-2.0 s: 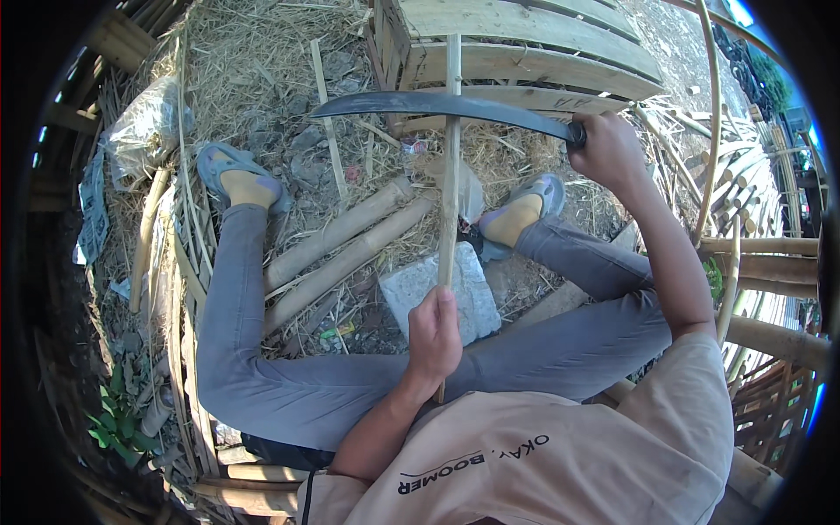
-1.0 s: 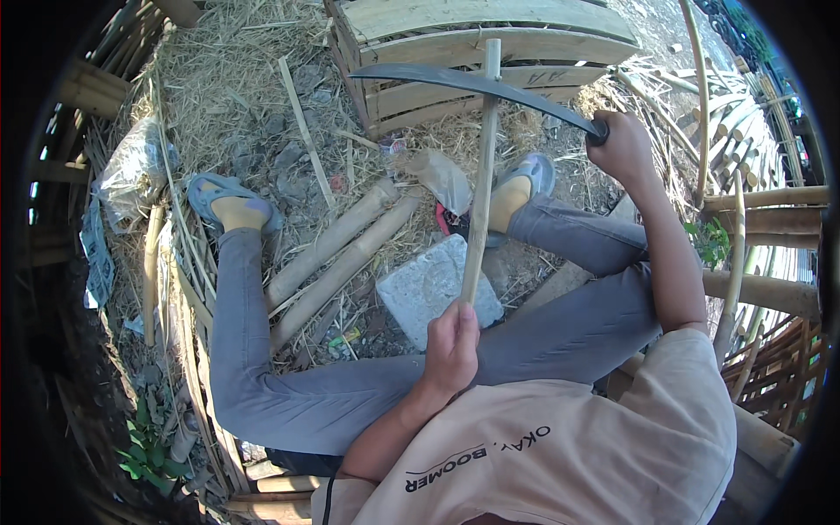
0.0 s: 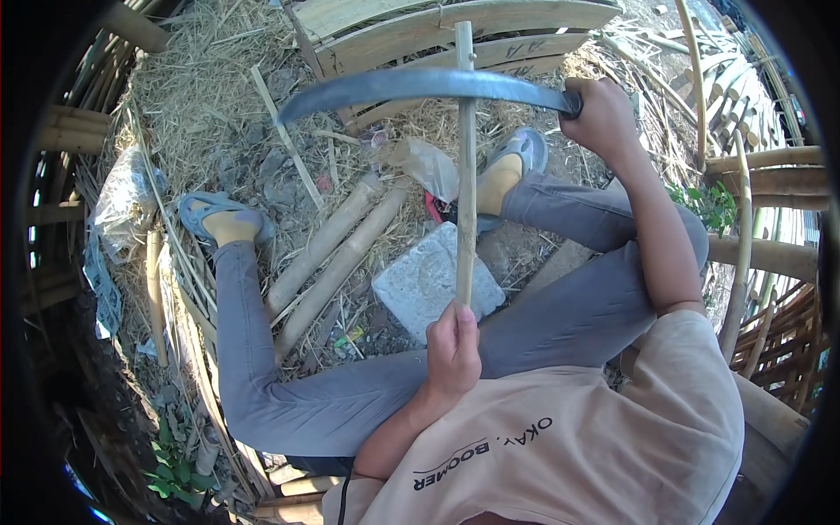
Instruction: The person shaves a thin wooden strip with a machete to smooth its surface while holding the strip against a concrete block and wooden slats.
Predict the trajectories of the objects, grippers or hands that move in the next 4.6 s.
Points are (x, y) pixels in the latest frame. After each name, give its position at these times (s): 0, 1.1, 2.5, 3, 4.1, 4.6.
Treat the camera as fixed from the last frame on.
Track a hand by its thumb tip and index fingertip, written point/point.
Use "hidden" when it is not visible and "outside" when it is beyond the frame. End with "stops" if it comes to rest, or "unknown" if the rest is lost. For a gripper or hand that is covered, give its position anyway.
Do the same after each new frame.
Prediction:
machete with dark curved blade: (444, 83) (409, 177) (434, 137) (455, 26) (455, 92) (430, 124)
thin pale wooden strip: (467, 213) (435, 214) (456, 212) (464, 211) (462, 214) (457, 219)
left hand: (465, 306)/(470, 331) (443, 295)/(457, 324) (459, 302)/(468, 327) (467, 309)/(472, 336) stops
right hand: (568, 114)/(569, 100) (545, 176)/(531, 156) (559, 133)/(556, 116) (571, 99)/(570, 88) (572, 122)/(569, 112) (553, 140)/(547, 126)

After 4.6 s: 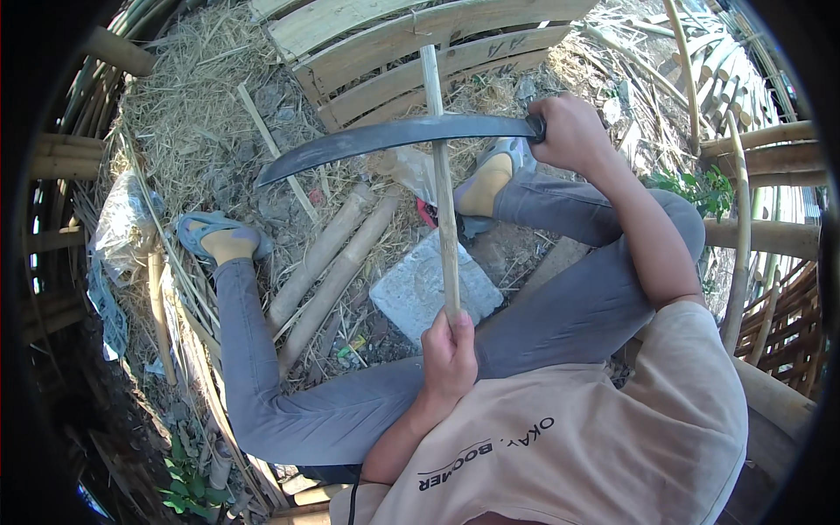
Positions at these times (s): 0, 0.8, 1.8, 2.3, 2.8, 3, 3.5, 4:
machete with dark curved blade: (413, 130) (418, 106) (428, 57) (417, 108) (428, 87) (442, 38) (421, 98) (421, 189)
thin pale wooden strip: (446, 223) (451, 219) (448, 219) (470, 219) (463, 225) (466, 218) (482, 216) (432, 225)
left hand: (461, 312)/(466, 330) (460, 315)/(469, 336) (461, 313)/(472, 335) (468, 316)/(476, 337) (464, 314)/(472, 335) (471, 317)/(476, 338) (478, 321)/(478, 340) (449, 305)/(455, 322)
right hand: (539, 135)/(533, 122) (542, 113)/(541, 101) (548, 102)/(547, 89) (550, 103)/(552, 96) (556, 114)/(555, 100) (558, 96)/(558, 83) (555, 104)/(552, 88) (539, 163)/(532, 143)

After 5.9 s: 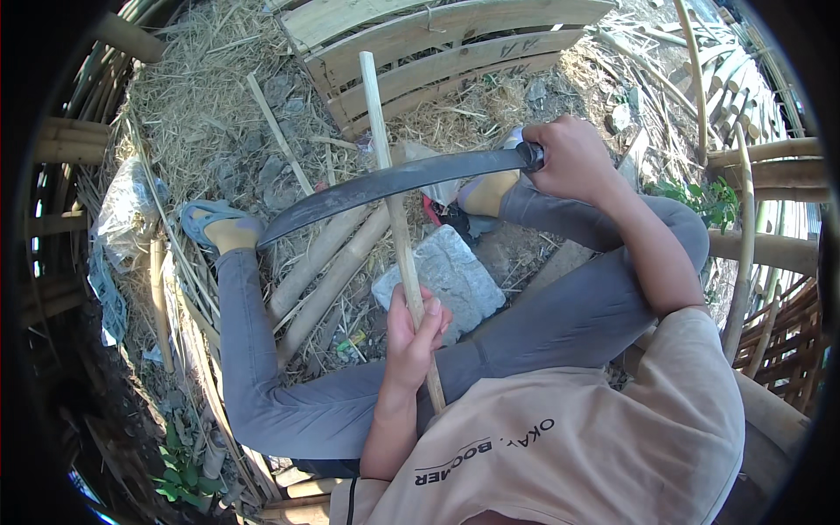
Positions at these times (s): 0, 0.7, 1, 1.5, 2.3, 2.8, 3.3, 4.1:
machete with dark curved blade: (409, 176) (402, 198) (392, 199) (409, 202) (406, 197) (398, 193) (399, 205) (416, 189)
thin pale wooden strip: (400, 231) (414, 255) (416, 248) (428, 263) (424, 262) (414, 250) (423, 243) (433, 247)
left hand: (430, 296)/(434, 285) (424, 287)/(432, 304) (429, 288)/(435, 299) (427, 286)/(448, 281) (427, 288)/(441, 298) (438, 280)/(433, 293) (439, 293)/(440, 307) (445, 291)/(446, 308)
right hand: (538, 165)/(528, 149) (504, 190)/(511, 179) (482, 206)/(502, 191) (503, 198)/(508, 182) (492, 195)/(512, 181) (483, 196)/(508, 182) (512, 199)/(511, 180) (517, 193)/(535, 180)

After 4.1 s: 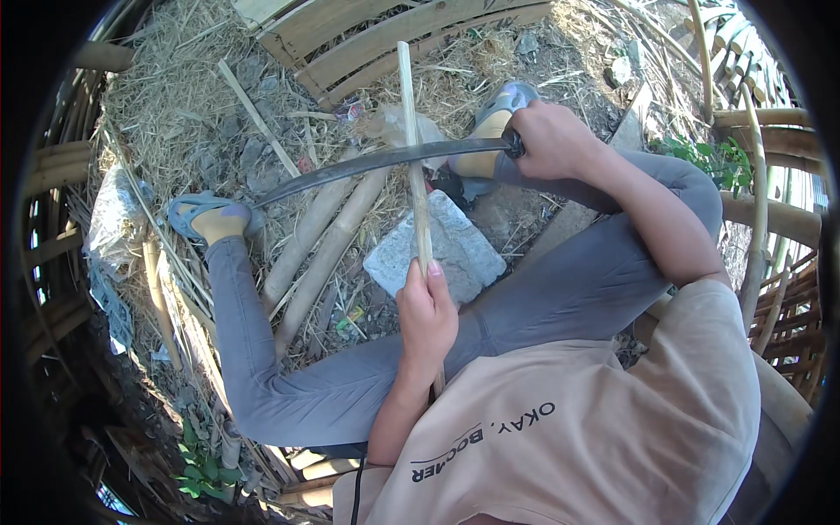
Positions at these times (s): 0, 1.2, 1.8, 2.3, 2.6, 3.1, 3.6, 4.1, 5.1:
machete with dark curved blade: (399, 155) (422, 111) (426, 109) (418, 95) (422, 103) (398, 153) (423, 160) (421, 142) (445, 75)
thin pale wooden strip: (421, 217) (441, 215) (446, 217) (439, 226) (434, 223) (425, 220) (437, 220) (426, 210) (440, 213)
left hand: (437, 263)/(441, 281) (450, 274)/(451, 291) (452, 277)/(453, 291) (447, 272)/(448, 290) (445, 266)/(445, 286) (444, 268)/(443, 283) (449, 276)/(448, 289) (442, 265)/(445, 282) (447, 276)/(447, 289)
right hand: (511, 152)/(530, 136) (543, 112)/(537, 95) (545, 109)/(541, 95) (533, 107)/(536, 97) (540, 114)/(540, 104) (510, 158)/(519, 138) (537, 127)/(535, 114) (545, 141)/(543, 131) (561, 79)/(560, 67)

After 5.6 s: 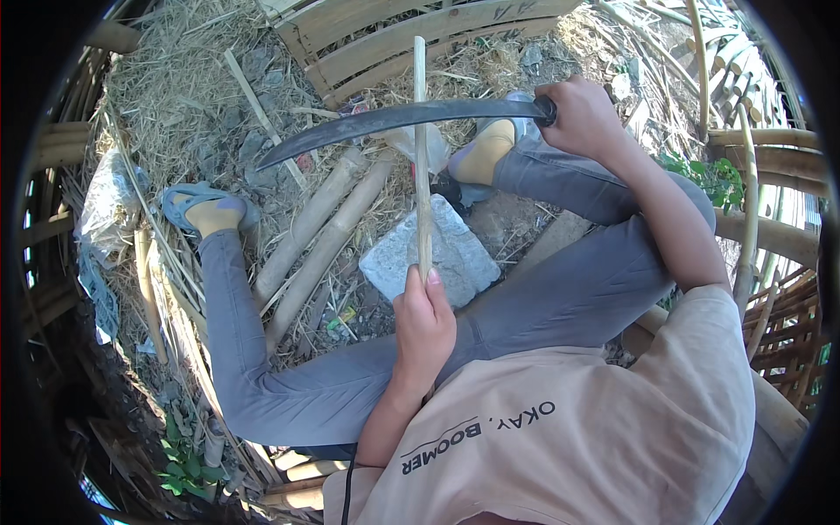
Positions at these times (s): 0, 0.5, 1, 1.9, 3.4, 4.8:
machete with dark curved blade: (417, 113) (419, 111) (446, 62) (394, 192) (359, 191) (379, 144)
thin pale wooden strip: (424, 214) (431, 219) (436, 214) (401, 222) (491, 225) (394, 227)
left hand: (436, 272)/(438, 287) (439, 281)/(440, 294) (442, 277)/(441, 289) (414, 265)/(428, 281) (518, 365)/(473, 270) (408, 262)/(418, 271)
right hand: (545, 118)/(541, 99) (540, 116)/(536, 99) (563, 96)/(561, 80) (514, 159)/(510, 141) (513, 193)/(531, 177) (495, 149)/(514, 132)

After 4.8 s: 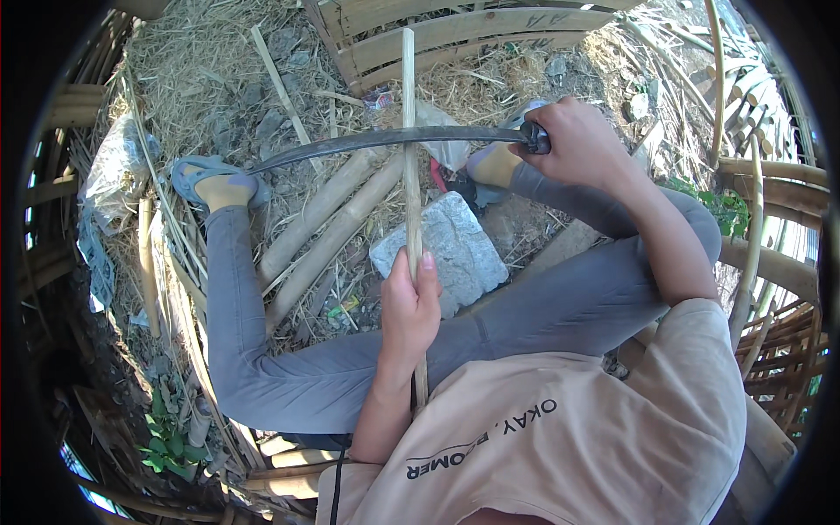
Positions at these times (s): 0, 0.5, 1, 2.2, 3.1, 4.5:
machete with dark curved blade: (407, 135) (402, 120) (411, 149) (413, 147) (413, 208) (405, 152)
thin pale wooden strip: (413, 218) (415, 208) (440, 206) (438, 211) (447, 207) (423, 187)
left hand: (425, 254)/(433, 265) (432, 261)/(438, 273) (444, 270)/(449, 282) (448, 273)/(450, 284) (454, 288)/(456, 302) (430, 269)/(439, 254)
right hand: (520, 153)/(539, 139) (540, 142)/(533, 125) (543, 138)/(537, 119) (552, 141)/(543, 126) (538, 178)/(546, 156) (531, 157)/(542, 137)

